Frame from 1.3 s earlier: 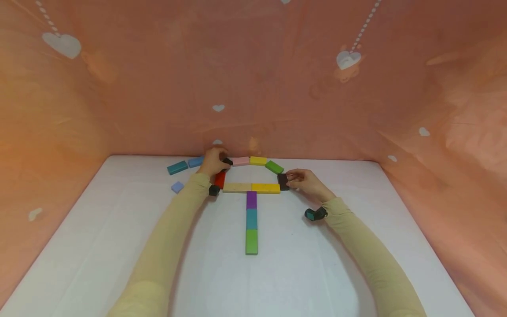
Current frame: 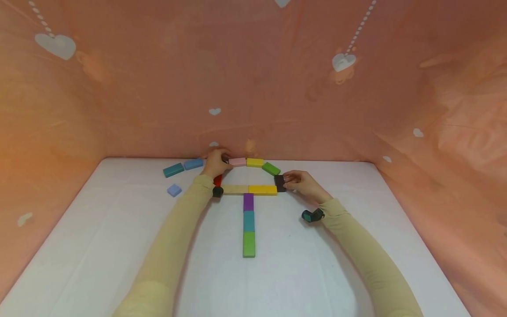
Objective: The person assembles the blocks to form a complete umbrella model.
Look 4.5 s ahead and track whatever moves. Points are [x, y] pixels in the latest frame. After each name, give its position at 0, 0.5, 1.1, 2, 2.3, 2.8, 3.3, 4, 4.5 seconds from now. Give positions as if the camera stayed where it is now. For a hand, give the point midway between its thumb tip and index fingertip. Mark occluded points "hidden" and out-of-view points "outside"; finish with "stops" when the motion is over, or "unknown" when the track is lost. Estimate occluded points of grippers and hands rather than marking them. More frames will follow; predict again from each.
left hand: [229, 161] [215, 163] [217, 167] [206, 160] [191, 156] [165, 162] [164, 167] [164, 171] [162, 173]

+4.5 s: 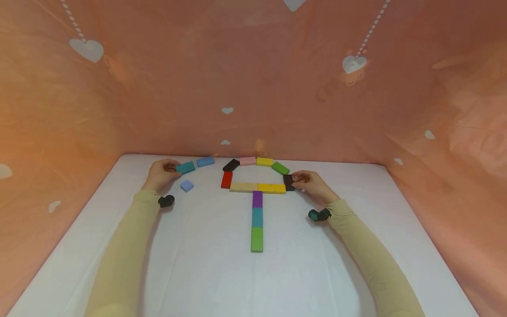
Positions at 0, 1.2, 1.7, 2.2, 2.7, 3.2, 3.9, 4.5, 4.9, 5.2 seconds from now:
teal rectangular block: [185, 168] [216, 217] [232, 248] [244, 261] [245, 262] [245, 264] [248, 264] stops
left hand: [176, 170] [206, 217] [223, 246] [234, 260] [235, 262] [236, 266] [240, 267] [241, 265] [231, 241] [213, 197]

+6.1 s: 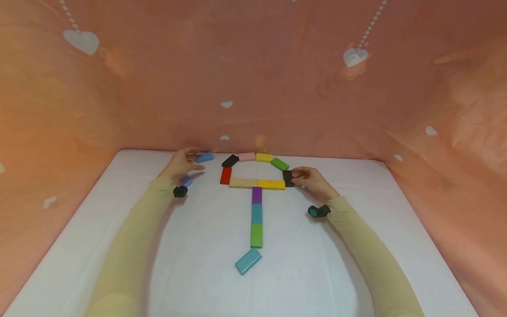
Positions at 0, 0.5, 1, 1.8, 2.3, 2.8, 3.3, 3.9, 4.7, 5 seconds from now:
light blue rectangular block: [204, 158] [206, 159] [207, 159] [204, 163] [204, 163] [196, 161] [200, 184] [213, 225] [217, 254] [221, 256]
left hand: [199, 159] [200, 157] [200, 159] [198, 164] [197, 164] [193, 163] [194, 185] [204, 219] [210, 247] [214, 249]

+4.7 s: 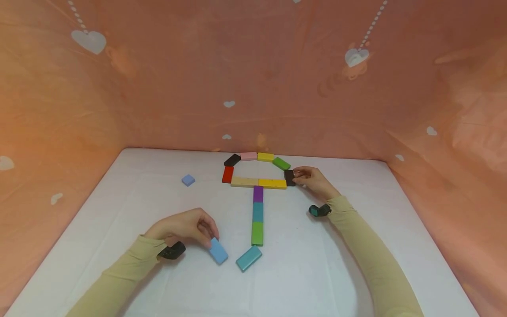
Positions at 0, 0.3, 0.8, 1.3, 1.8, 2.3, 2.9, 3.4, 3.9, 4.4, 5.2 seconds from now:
light blue rectangular block: [218, 251] [222, 253] [223, 254] [224, 259] stops
left hand: [211, 244] [215, 246] [216, 250] [219, 254] [222, 252] [222, 251] [211, 222] [186, 182] [178, 174] [187, 179] [189, 179]

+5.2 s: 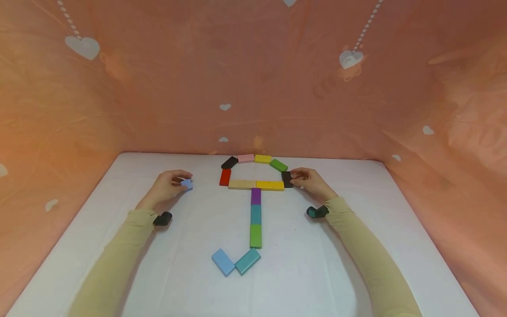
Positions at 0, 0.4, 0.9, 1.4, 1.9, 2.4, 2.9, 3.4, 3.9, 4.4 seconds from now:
small periwinkle square block: [187, 184] [187, 188] [198, 202] [210, 223] [215, 236] [213, 238] [214, 242] stops
left hand: [186, 182] [187, 186] [197, 202] [208, 224] [213, 237] [212, 239] stops

